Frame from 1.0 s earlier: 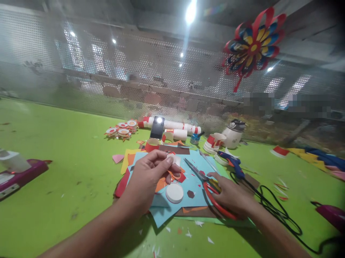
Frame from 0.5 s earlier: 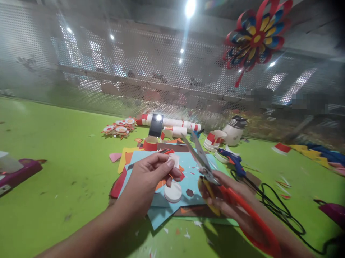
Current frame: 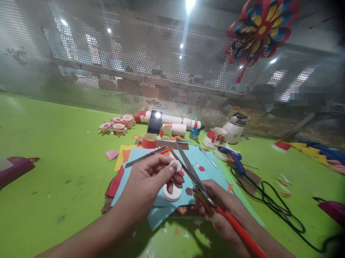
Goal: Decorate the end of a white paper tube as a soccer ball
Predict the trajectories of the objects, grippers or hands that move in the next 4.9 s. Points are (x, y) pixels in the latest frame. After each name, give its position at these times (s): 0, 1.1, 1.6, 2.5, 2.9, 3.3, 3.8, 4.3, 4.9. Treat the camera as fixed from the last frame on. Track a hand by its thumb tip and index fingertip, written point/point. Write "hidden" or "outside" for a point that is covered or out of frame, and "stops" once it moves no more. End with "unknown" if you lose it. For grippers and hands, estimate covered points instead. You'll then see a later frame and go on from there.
red and yellow handled scissors: (206, 197) (204, 200) (205, 201) (206, 201) (206, 200) (206, 203) (210, 178) (210, 182) (213, 199)
small red and white paper hexagon: (176, 166) (176, 166) (175, 166) (176, 166) (175, 167) (176, 167) (174, 163) (175, 163) (183, 173)
left hand: (180, 164)/(179, 171) (180, 165)/(178, 171) (181, 166)/(179, 172) (180, 165)/(177, 175) (179, 165)/(178, 174) (178, 166)/(179, 172) (177, 162)/(178, 168) (177, 163)/(177, 169) (185, 171)/(182, 178)
right hand: (210, 217)/(195, 199) (202, 221)/(187, 198) (200, 223)/(186, 199) (201, 220)/(191, 204) (203, 217)/(192, 203) (199, 221)/(190, 203) (204, 179)/(205, 172) (212, 185)/(210, 175) (192, 173)/(188, 178)

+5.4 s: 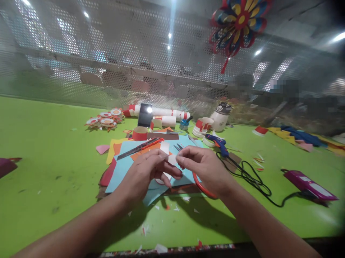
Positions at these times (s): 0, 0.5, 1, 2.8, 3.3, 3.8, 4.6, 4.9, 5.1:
red and yellow handled scissors: (196, 175) (196, 175) (195, 166) hidden hidden (192, 177) stops
small red and white paper hexagon: (172, 160) (170, 158) (160, 145) (166, 154) stops
left hand: (168, 155)/(171, 165) (174, 156)/(171, 162) (163, 143)/(162, 146) (171, 154)/(170, 159) (170, 154)/(170, 158) (170, 153)/(170, 159) (170, 153)/(169, 159) stops
right hand: (176, 159)/(178, 163) (180, 157)/(179, 163) (205, 175)/(195, 159) unknown

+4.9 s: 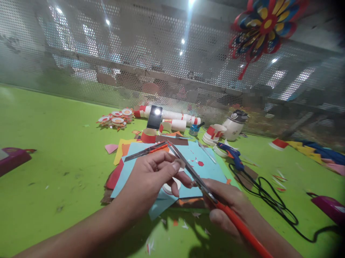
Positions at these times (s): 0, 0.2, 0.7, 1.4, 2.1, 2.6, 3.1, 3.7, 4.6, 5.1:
red and yellow handled scissors: (210, 194) (211, 192) (206, 175) (195, 160) stops
small red and white paper hexagon: (180, 164) (179, 163) (181, 161) (185, 165) (190, 169) (189, 170) (187, 168) (198, 180) (190, 170) (191, 176)
left hand: (184, 163)/(182, 170) (185, 161)/(180, 170) (184, 162)/(183, 163) (189, 166)/(188, 158) (193, 180)/(190, 159) (191, 172)/(189, 177) (188, 168)/(188, 173) (197, 181)/(202, 184) (191, 170)/(190, 182) (194, 177)/(191, 185)
right hand: (208, 216)/(194, 200) (205, 204)/(193, 197) (207, 179)/(204, 172) (197, 169)/(192, 173) (195, 172)/(197, 177) (193, 173)/(194, 179) (197, 169)/(193, 170) (199, 185)/(200, 186) (194, 174)/(195, 179) (196, 181)/(196, 184)

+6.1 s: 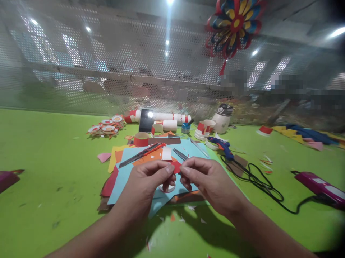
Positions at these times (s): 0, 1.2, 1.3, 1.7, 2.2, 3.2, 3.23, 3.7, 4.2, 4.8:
red and yellow handled scissors: (182, 156) (182, 156) (182, 156) (182, 156) (197, 169) (177, 182) (176, 183) (178, 184) (184, 187) (179, 192)
small red and white paper hexagon: (176, 166) (177, 169) (177, 169) (164, 155) (163, 154) (168, 160) (168, 160) (168, 162) stops
left hand: (175, 166)/(175, 177) (176, 165)/(179, 175) (178, 167)/(180, 176) (167, 154)/(167, 158) (164, 152)/(164, 159) (172, 158)/(171, 163) (172, 158)/(171, 163) (173, 159)/(172, 164) (174, 161)/(172, 168) (175, 162)/(171, 168)
right hand: (179, 168)/(182, 178) (181, 170)/(181, 177) (179, 170)/(179, 178) (200, 172)/(198, 164) (212, 181)/(199, 163) (204, 201)/(188, 187) (204, 202)/(187, 187) (202, 209)/(180, 181) (207, 215)/(183, 183) (203, 215)/(182, 184)

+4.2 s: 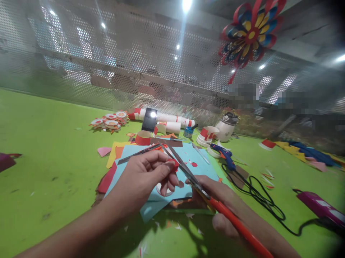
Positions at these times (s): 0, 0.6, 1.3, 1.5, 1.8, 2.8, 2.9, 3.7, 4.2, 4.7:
red and yellow handled scissors: (205, 195) (204, 198) (204, 198) (204, 198) (204, 198) (205, 198) (205, 198) (203, 173) (199, 173) (196, 192)
left hand: (180, 163)/(176, 171) (181, 165)/(176, 171) (179, 164)/(176, 170) (178, 163)/(177, 170) (177, 163)/(176, 169) (177, 164)/(176, 171) (176, 165)/(177, 171) (178, 163)/(175, 168) (178, 164)/(177, 162) (181, 168)/(180, 161)
right hand: (212, 227)/(185, 188) (209, 227)/(184, 190) (211, 224)/(186, 194) (210, 226)/(186, 193) (210, 225)/(184, 193) (211, 228)/(185, 197) (210, 227)/(185, 196) (196, 175)/(199, 168) (198, 176)/(196, 166) (178, 161)/(175, 166)

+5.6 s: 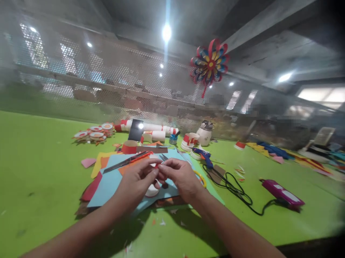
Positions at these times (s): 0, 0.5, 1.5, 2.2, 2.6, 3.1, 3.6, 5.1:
small red and white paper hexagon: (157, 167) (164, 173) (157, 179) (161, 174) (160, 173) (163, 172) (159, 174) (173, 155)
round white paper tube end: (151, 190) (151, 190) (151, 190) (151, 184) (153, 186) (149, 188) (149, 189) (151, 171)
left hand: (163, 170)/(163, 162) (151, 182)/(152, 174) (132, 174)/(133, 176) (152, 192)/(146, 183) (153, 194)/(147, 184) (144, 162)/(141, 165) (146, 201)/(152, 181) (147, 176)/(154, 164)
right hand: (158, 165)/(161, 171) (164, 172)/(169, 175) (156, 179)/(162, 184) (162, 171)/(167, 172) (163, 171)/(166, 170) (162, 171)/(166, 172) (157, 176)/(163, 179) (173, 156)/(175, 158)

